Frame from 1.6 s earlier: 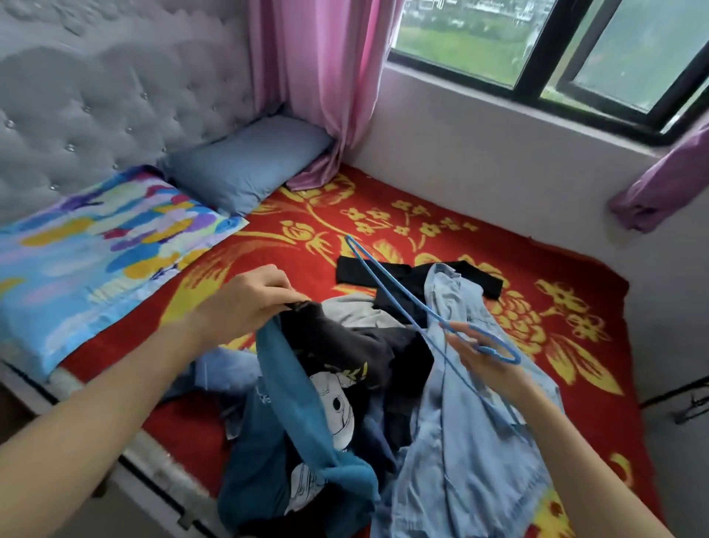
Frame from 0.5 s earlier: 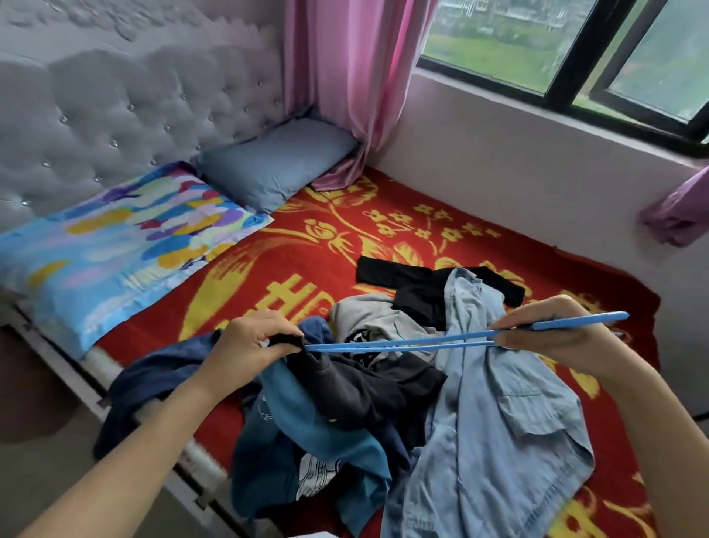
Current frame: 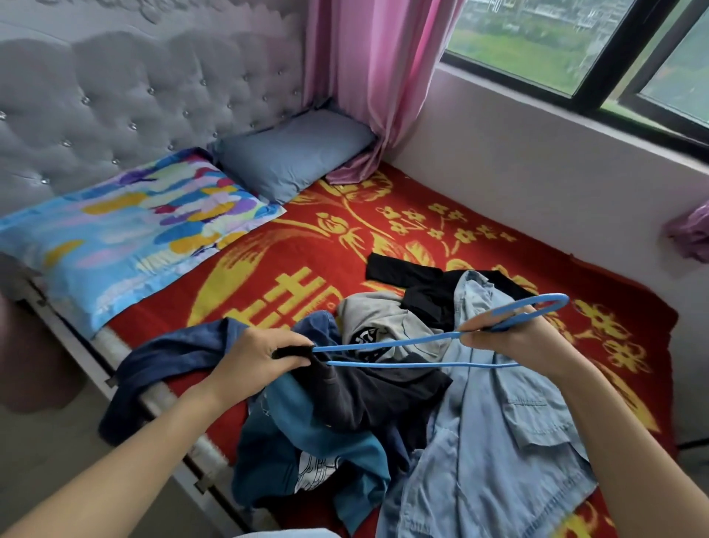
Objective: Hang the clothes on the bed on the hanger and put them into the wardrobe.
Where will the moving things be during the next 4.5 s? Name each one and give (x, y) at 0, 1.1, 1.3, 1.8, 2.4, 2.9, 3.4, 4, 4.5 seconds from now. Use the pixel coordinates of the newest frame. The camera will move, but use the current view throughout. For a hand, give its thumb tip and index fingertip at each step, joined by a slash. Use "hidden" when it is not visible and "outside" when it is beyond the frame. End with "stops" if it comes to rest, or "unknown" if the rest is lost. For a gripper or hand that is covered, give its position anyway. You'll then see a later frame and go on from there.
blue clothes hanger: (443, 344) (366, 232) (373, 203) (358, 164) (317, 199) (413, 190) (429, 85) outside hidden
black and teal printed sweatshirt: (329, 422) (316, 373) (316, 359) (315, 346) (335, 351) (358, 352) (343, 310) (143, 426) hidden
left hand: (305, 360)/(316, 341) (338, 242)/(347, 208) (342, 215)/(357, 175) (320, 184)/(342, 158) (290, 217)/(303, 193) (362, 205)/(374, 171) (225, 146)/(237, 99) outside unknown
right hand: (462, 338)/(453, 331) (407, 327)/(405, 331) (410, 334)/(397, 320) (371, 321)/(362, 328) (545, 340)/(550, 334) (470, 234)/(490, 253) (481, 153)/(502, 181) (141, 182)/(205, 206) unknown

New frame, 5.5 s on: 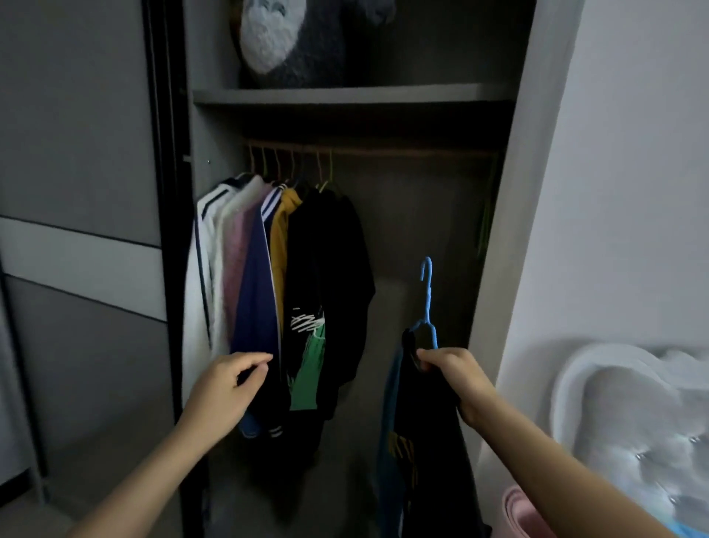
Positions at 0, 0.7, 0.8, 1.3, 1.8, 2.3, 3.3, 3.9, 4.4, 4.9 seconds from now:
blue clothes hanger: (428, 322) (392, 189) (377, 176) (338, 163) (326, 179) (328, 183) (328, 183) hidden hidden hidden
black and teal printed sweatshirt: (427, 449) (376, 274) (365, 258) (332, 234) (318, 244) (316, 264) (316, 264) (316, 264) hidden hidden
green clothes hanger: (487, 205) (487, 205) (487, 205) (487, 205) (487, 205) (493, 201) (457, 182) (524, 305) outside hidden
left hand: (264, 364)/(275, 349) (296, 235)/(297, 222) (300, 214)/(299, 201) (315, 208)/(318, 193) (312, 209)/(318, 196) (358, 200)/(365, 185) (387, 238)/(374, 204) (421, 281)/(433, 273) (650, 529)/outside unknown
right hand: (416, 355)/(423, 370) (384, 213)/(380, 207) (372, 200)/(370, 195) (348, 185)/(341, 180) (331, 192)/(329, 198) (428, 198)/(440, 193) (454, 219)/(460, 220) (556, 323)/(567, 343) unknown

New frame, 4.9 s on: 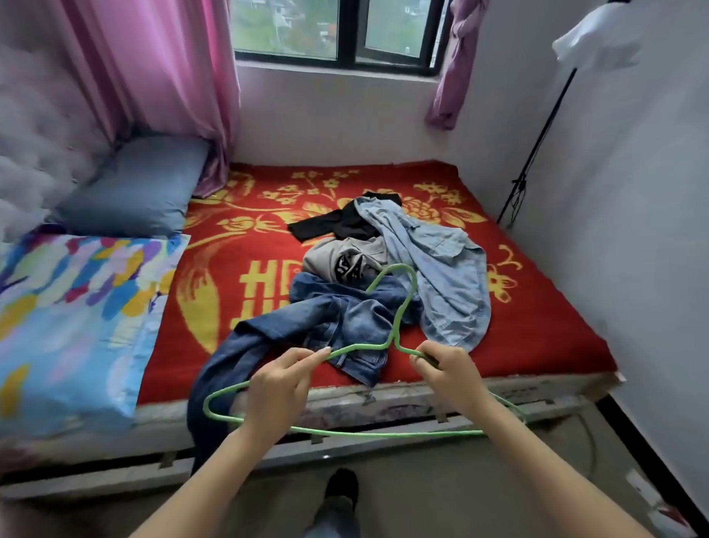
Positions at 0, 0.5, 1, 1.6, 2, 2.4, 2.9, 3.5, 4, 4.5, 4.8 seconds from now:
green clothes hanger: (393, 353) (458, 293) (505, 286) (490, 284) (476, 257) (468, 241) (472, 246) (471, 247) (462, 241) (451, 236) (446, 256)
light blue denim shirt: (438, 266) (438, 266) (438, 266) (438, 266) (438, 266) (438, 266) (438, 266) (429, 257) (441, 230) (458, 229) (457, 231)
left hand: (307, 360)/(326, 348) (398, 292)/(417, 284) (455, 291)/(467, 283) (409, 298)/(399, 293) (402, 278)/(390, 271) (402, 263)/(392, 260) (401, 256)/(388, 255) (400, 260)/(399, 264) (398, 254)/(392, 246) (447, 265)/(452, 253) (450, 268)/(455, 259)
right hand: (411, 356)/(417, 368) (456, 287)/(467, 296) (501, 279)/(512, 285) (492, 281)/(505, 291) (480, 252)/(476, 254) (474, 242)/(475, 249) (474, 246)/(474, 246) (473, 242)/(470, 246) (469, 249)/(474, 247) (438, 237)/(446, 239) (436, 270)/(440, 264)

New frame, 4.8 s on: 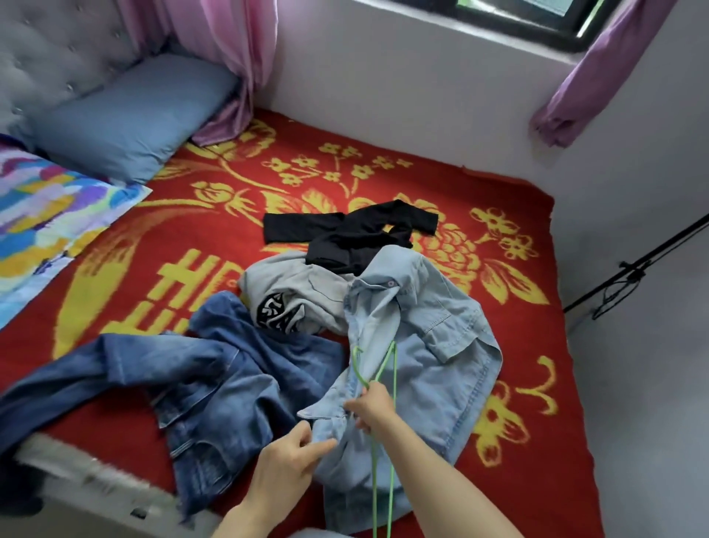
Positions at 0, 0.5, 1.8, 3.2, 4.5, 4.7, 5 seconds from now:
green clothes hanger: (377, 388) (388, 360) (391, 359) (403, 350) outside outside (442, 80)
light blue denim shirt: (415, 355) (412, 378) (311, 416) (332, 396) (306, 310) (303, 307) (309, 325)
left hand: (316, 455)/(337, 440) (354, 397)/(337, 423) (211, 340)/(211, 366) (303, 334)/(290, 324) (313, 63)/outside (272, 58)/outside (198, 149)/(217, 102)
right hand: (345, 405)/(355, 400) (362, 352)/(388, 346) (372, 331)/(395, 353) (412, 325)/(405, 341) (375, 264)/(368, 227) (329, 317)/(306, 301) (453, 285)/(439, 274)

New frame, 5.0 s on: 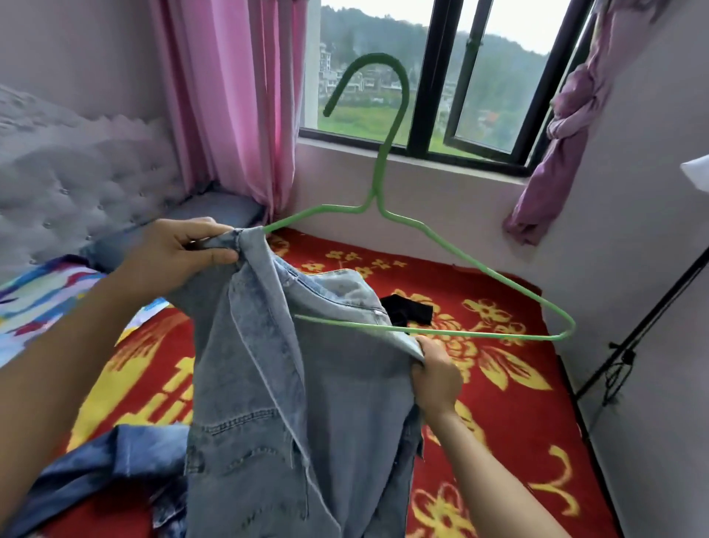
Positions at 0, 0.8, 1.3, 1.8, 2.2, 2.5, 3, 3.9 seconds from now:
green clothes hanger: (374, 216) (368, 270) (334, 249) (349, 235) (361, 244) (378, 209) (394, 224) (361, 225)
light blue denim shirt: (305, 394) (283, 414) (308, 415) (355, 395) (349, 396) (349, 366) (334, 367) (325, 371)
left hand: (234, 258)/(249, 234) (242, 294)/(240, 255) (220, 287)/(217, 266) (243, 259)/(243, 263) (246, 282)/(247, 264) (257, 261)/(255, 245) (258, 253)/(258, 242) (223, 243)/(192, 242)
right hand: (419, 353)/(410, 345) (328, 437)/(330, 405) (443, 412)/(434, 404) (520, 306)/(514, 302) (503, 294)/(502, 295) (430, 301)/(441, 300) (445, 298)/(451, 252) (416, 270)/(427, 268)

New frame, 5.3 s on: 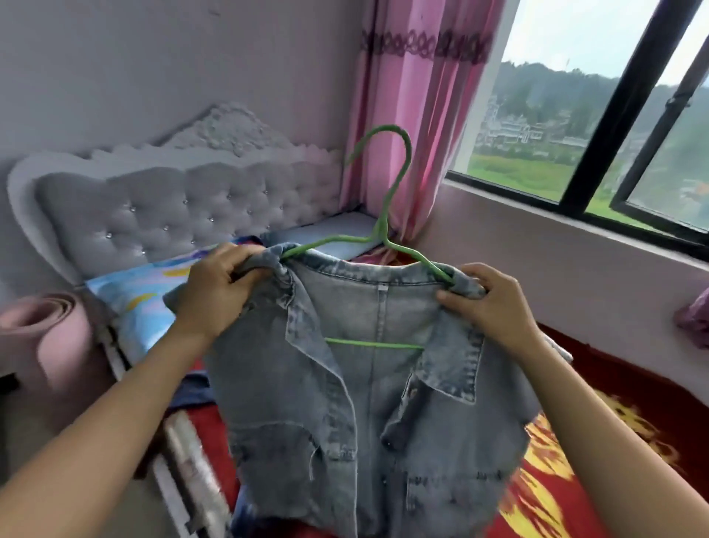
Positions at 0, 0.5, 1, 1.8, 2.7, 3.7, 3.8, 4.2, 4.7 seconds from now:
green clothes hanger: (380, 241) outside hidden hidden outside hidden hidden hidden hidden
light blue denim shirt: (366, 399) outside hidden outside outside outside outside outside outside
left hand: (259, 268)/(269, 249) outside unknown
right hand: (431, 295)/(443, 279) (110, 247)/(131, 260) unknown

